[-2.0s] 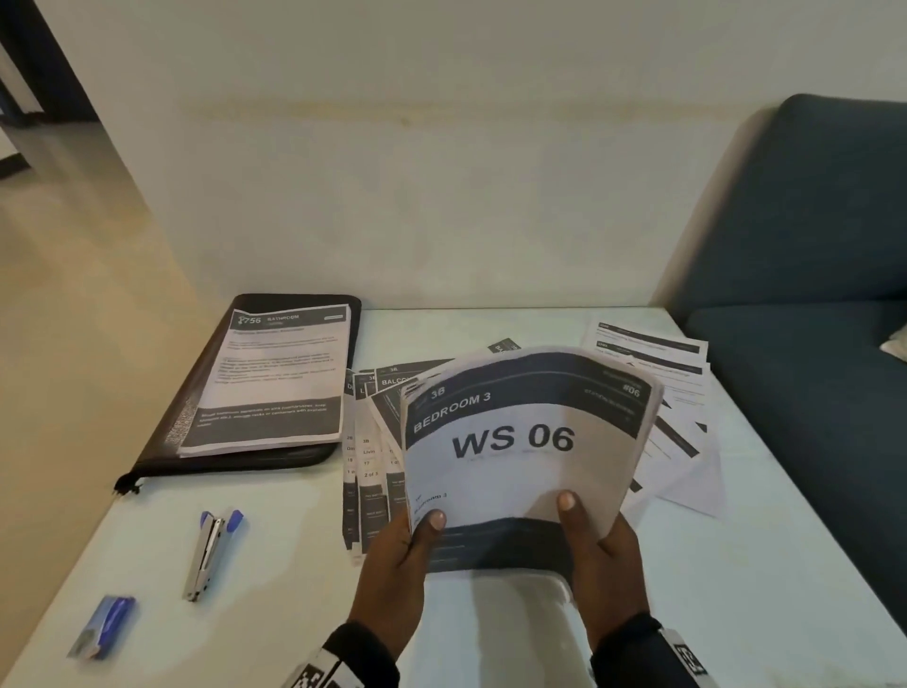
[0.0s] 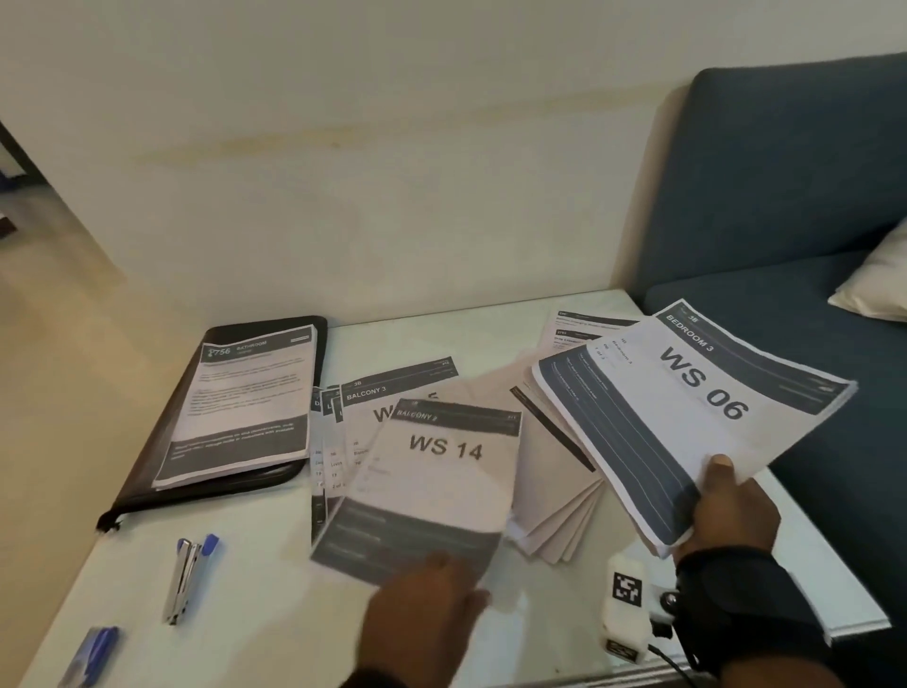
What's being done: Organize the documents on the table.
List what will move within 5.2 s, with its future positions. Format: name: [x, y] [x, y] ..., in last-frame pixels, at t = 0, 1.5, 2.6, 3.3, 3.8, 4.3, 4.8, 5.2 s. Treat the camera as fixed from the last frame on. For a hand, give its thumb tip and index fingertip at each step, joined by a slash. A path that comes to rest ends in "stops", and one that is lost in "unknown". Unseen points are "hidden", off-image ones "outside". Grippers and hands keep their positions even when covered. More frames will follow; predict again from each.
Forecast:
WS 06 Bedroom 3 paper stack: [680, 411] [474, 498] [457, 485] [443, 448] [632, 400] [606, 401] [609, 404] [614, 401]
WS 14 Balcony sheet: [428, 489] [383, 491] hidden hidden hidden hidden hidden hidden
WS 15 Balcony sheet: [390, 409] [390, 409] [390, 409] [390, 409] [406, 454] [400, 453] [393, 451] [409, 451]
left hand: [494, 588]/[472, 571] [401, 520]/[405, 501] [390, 529]/[389, 471] [378, 499]/[376, 473] [391, 555]/[386, 506] [387, 553]/[386, 515] [376, 522]/[373, 512] [374, 559]/[380, 542]
right hand: [720, 457]/[695, 472] [535, 479]/[525, 492] [507, 469]/[517, 460] [493, 487]/[491, 476] [651, 443]/[657, 441] [622, 445]/[630, 441] stops

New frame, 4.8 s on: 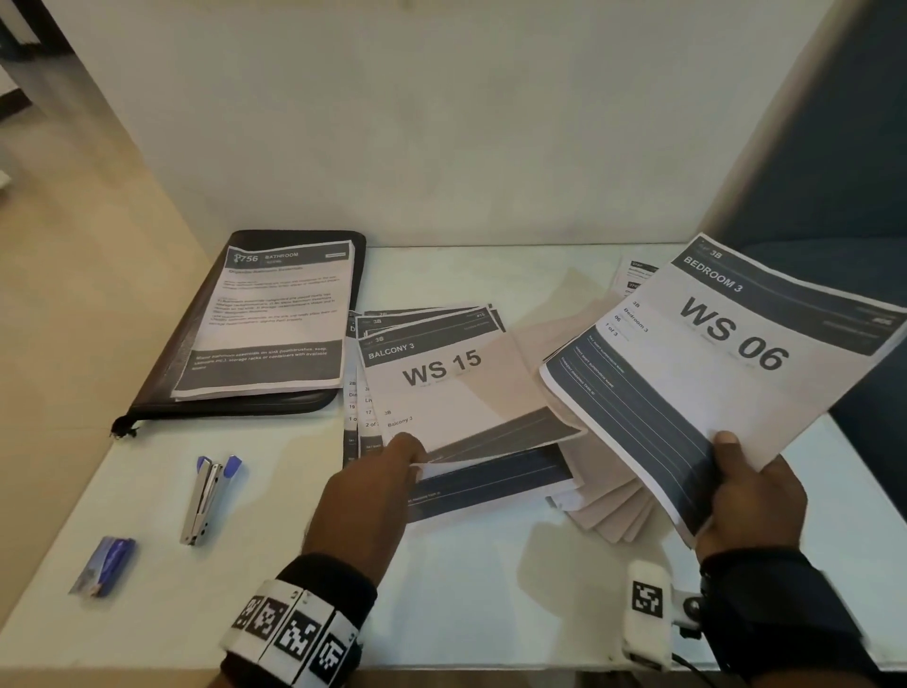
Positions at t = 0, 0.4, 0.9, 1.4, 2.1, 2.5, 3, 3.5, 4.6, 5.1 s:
WS 06 Bedroom 3 paper stack: [709, 376] [718, 373] [703, 372] [708, 371] [601, 423] [523, 462] [575, 417] [556, 459] [648, 368] [656, 372]
WS 15 Balcony sheet: [456, 397] [473, 399] [458, 403] [468, 413] [470, 451] [425, 438] [467, 235] hidden hidden hidden
WS 16 Living Room sheet: [370, 397] [370, 397] [370, 397] [370, 397] [370, 397] [370, 397] [370, 397] [370, 397] [444, 401] [456, 402]
left hand: [422, 472]/[420, 461] [415, 510]/[423, 493] [408, 498]/[404, 489] [436, 491]/[425, 503] [451, 524]/[463, 472] [457, 505]/[462, 466] [446, 465]/[457, 440] [463, 471]/[443, 418] [429, 452]/[373, 451] [409, 448]/[397, 447]
right hand: [723, 428]/[729, 422] [727, 429]/[730, 420] [721, 427]/[721, 421] [722, 426]/[723, 422] [655, 449]/[652, 445] [585, 469]/[579, 465] [631, 429]/[646, 387] [599, 489]/[659, 435] [661, 432]/[653, 437] [676, 430]/[673, 430]

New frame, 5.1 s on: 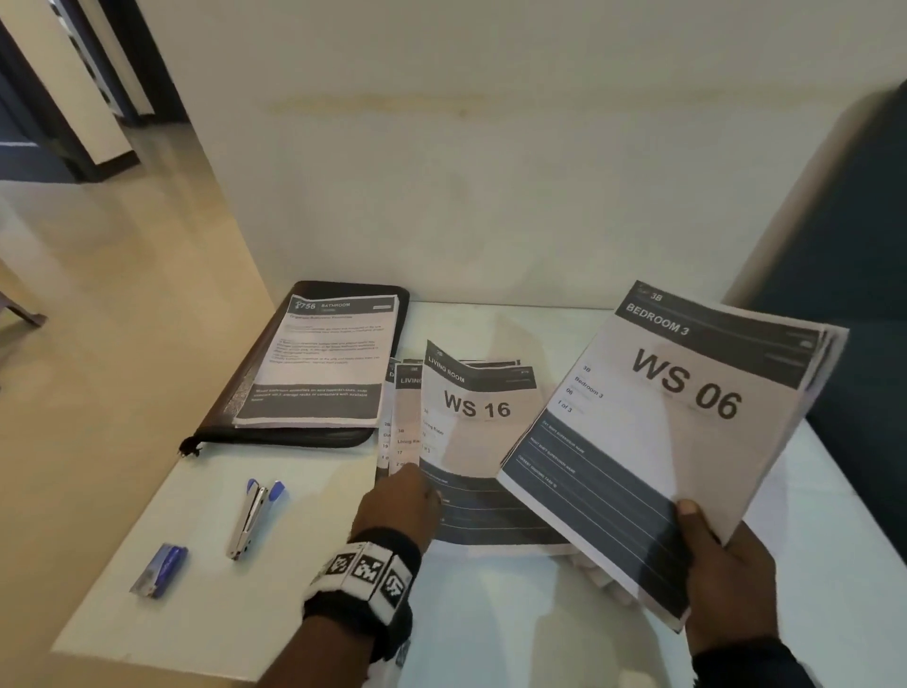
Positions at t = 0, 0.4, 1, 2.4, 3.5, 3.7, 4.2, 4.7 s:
WS 06 Bedroom 3 paper stack: [666, 437] [572, 490] [586, 480] [545, 483] [522, 458] [595, 431] [647, 417] [653, 418]
WS 16 Living Room sheet: [479, 451] [458, 467] hidden hidden hidden hidden hidden hidden
WS 17 Living Room sheet: [408, 426] [408, 426] [408, 426] [408, 426] [408, 426] [408, 426] [470, 444] [481, 437]
left hand: [434, 491]/[422, 488] [444, 545]/[468, 523] [526, 555]/[532, 499] [466, 488]/[438, 435] [438, 476]/[450, 476] [420, 473]/[408, 484] [413, 483]/[388, 476] [394, 450]/[388, 446]
right hand: [684, 495]/[683, 494] [630, 523]/[624, 517] [625, 523]/[635, 518] [570, 509]/[608, 473] [611, 509]/[592, 526] [664, 500]/[646, 505] [712, 493]/[686, 493] [724, 492]/[696, 496]

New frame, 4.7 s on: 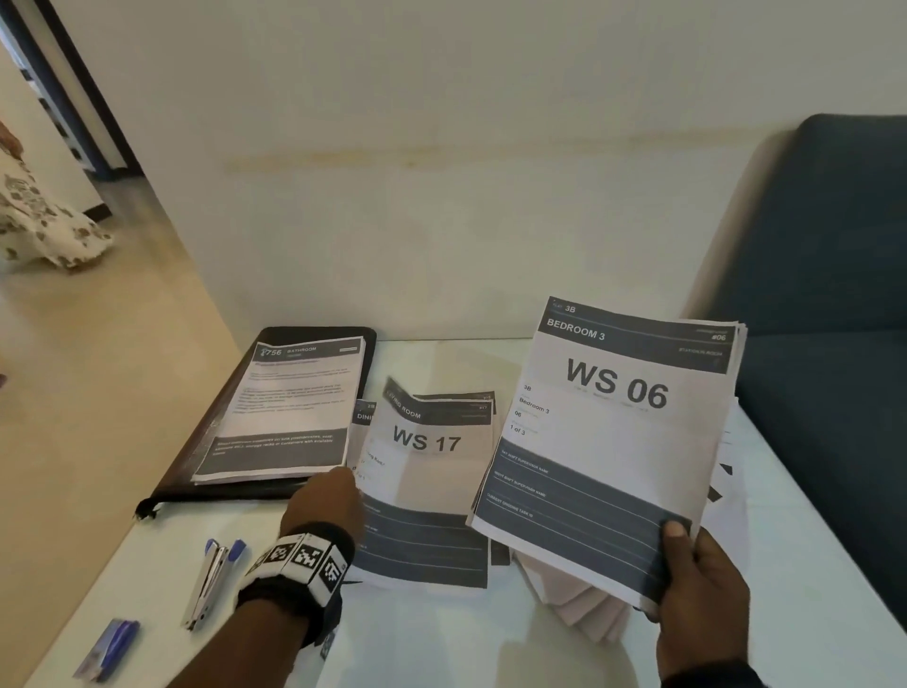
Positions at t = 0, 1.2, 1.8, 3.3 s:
WS 06 Bedroom 3 paper stack: [607, 447] [602, 449] [555, 481] hidden
WS 17 Living Room sheet: [425, 482] [416, 495] [394, 551] [390, 503]
left hand: [358, 496]/[352, 491] [356, 501]/[360, 488] [388, 584]/[384, 556] [374, 539]/[382, 519]
right hand: [676, 518]/[652, 523] [670, 517]/[645, 524] [634, 528]/[615, 535] unknown

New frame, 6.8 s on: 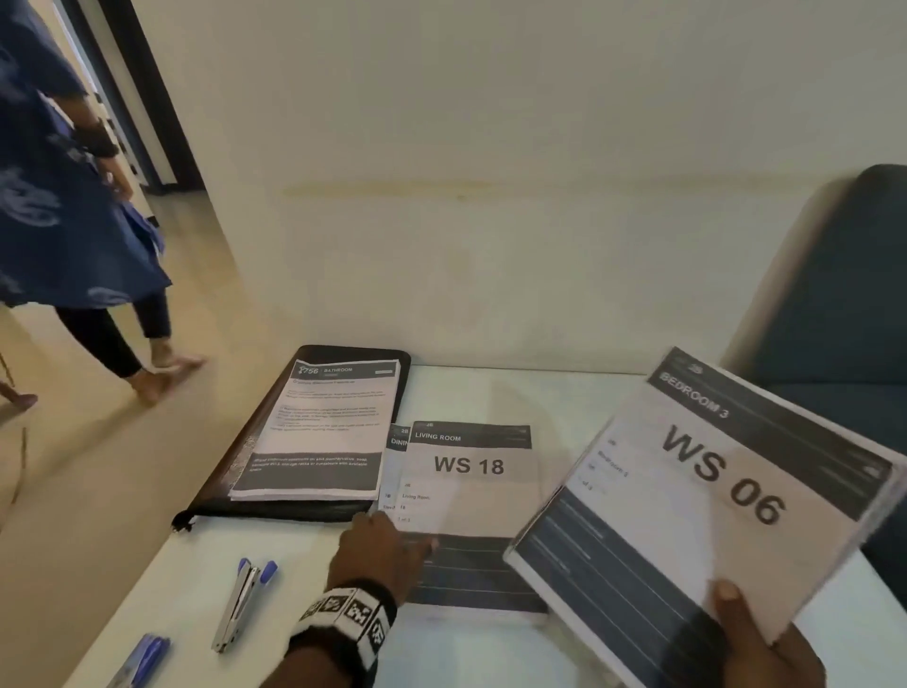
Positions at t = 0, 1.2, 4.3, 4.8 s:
WS 06 Bedroom 3 paper stack: hidden hidden [684, 523] [665, 543]
WS 19 Dining Area sheet: [393, 465] [393, 465] [455, 514] [480, 591]

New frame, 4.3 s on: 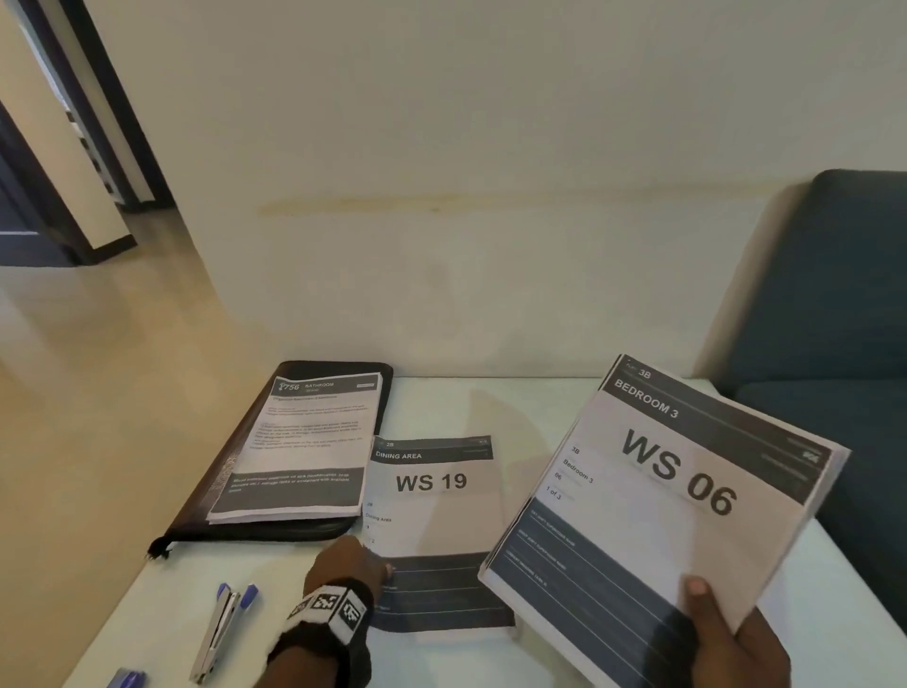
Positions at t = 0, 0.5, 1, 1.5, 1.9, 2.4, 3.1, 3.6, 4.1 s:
WS 06 Bedroom 3 paper stack: [659, 525] [643, 546] [508, 610] [529, 569] [495, 553] [443, 580] [461, 569] [391, 508] [462, 589]
WS 19 Dining Area sheet: [437, 528] [461, 603] [413, 578] [422, 423] hidden hidden hidden hidden hidden
left hand: [393, 567]/[367, 564] [413, 670]/[407, 613] [425, 636]/[420, 608] [435, 631]/[437, 571] [411, 604]/[412, 565] [400, 593]/[369, 547] [405, 617]/[397, 585] [363, 562]/[365, 537] [317, 563]/[312, 527]
right hand: [642, 528]/[654, 534] [671, 586]/[687, 565] [560, 619]/[571, 610] [571, 603]/[588, 548] [535, 575]/[563, 558] [487, 615]/[508, 563] [499, 624]/[509, 622] [499, 618]/[506, 597] [571, 591]/[583, 584]

